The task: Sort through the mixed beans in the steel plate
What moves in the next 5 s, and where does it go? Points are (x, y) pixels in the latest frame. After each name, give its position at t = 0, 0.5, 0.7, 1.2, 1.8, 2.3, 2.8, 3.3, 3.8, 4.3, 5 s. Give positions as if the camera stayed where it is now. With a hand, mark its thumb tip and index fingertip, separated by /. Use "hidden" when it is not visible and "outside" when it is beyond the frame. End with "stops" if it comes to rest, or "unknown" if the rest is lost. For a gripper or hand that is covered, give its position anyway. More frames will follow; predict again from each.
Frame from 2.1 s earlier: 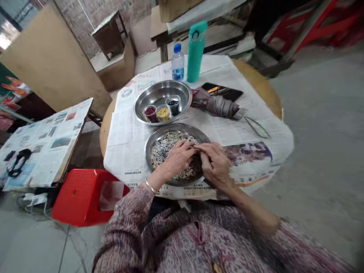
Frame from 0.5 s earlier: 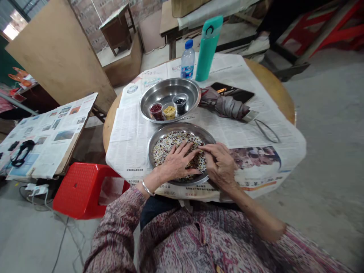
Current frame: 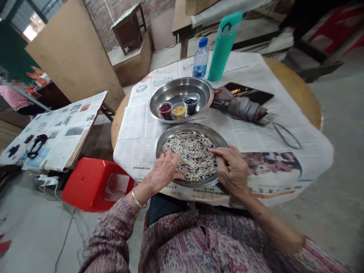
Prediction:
left hand: (183, 174)/(178, 159) (198, 149)/(197, 142) (213, 166)/(215, 154) (175, 150)/(179, 148) (180, 167)/(186, 170) (166, 158)/(171, 162) (165, 157)/(169, 160) (166, 159)/(171, 161) (164, 158)/(168, 155) (158, 150)/(156, 144) (156, 151)/(160, 145)
right hand: (216, 155)/(208, 153) (215, 156)/(208, 153) (217, 154)/(211, 150) (214, 155)/(209, 151) (213, 157)/(210, 155) (214, 154)/(207, 153) (212, 154)/(205, 153) (212, 156)/(205, 153) (192, 148)/(185, 145) (164, 150)/(164, 144) (166, 153)/(164, 150)

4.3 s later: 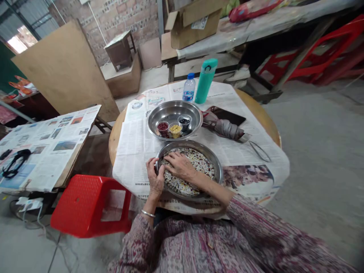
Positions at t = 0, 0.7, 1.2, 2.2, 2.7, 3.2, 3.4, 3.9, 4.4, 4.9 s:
right hand: (165, 165)/(164, 160) (168, 168)/(165, 165) (183, 188)/(178, 188) (192, 172)/(189, 173) (184, 166)/(180, 164) unknown

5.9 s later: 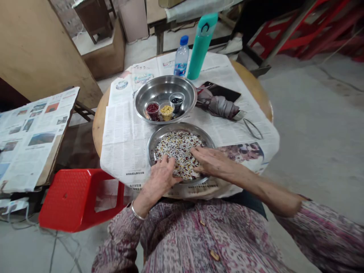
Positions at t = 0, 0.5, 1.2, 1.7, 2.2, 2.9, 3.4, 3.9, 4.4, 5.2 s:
left hand: (179, 177)/(175, 163) (172, 146)/(173, 139) (176, 158)/(178, 148) (186, 168)/(194, 168) (187, 153)/(187, 139) (181, 172)/(187, 174) (185, 157)/(187, 147) (174, 158)/(179, 158) (181, 157)/(183, 150) (189, 149)/(192, 149)
right hand: (193, 165)/(187, 158) (183, 141)/(178, 140) (184, 153)/(179, 153) (195, 154)/(190, 155) (198, 154)/(193, 155) (202, 158)/(195, 158) (203, 157)/(197, 158) (204, 156)/(198, 158) stops

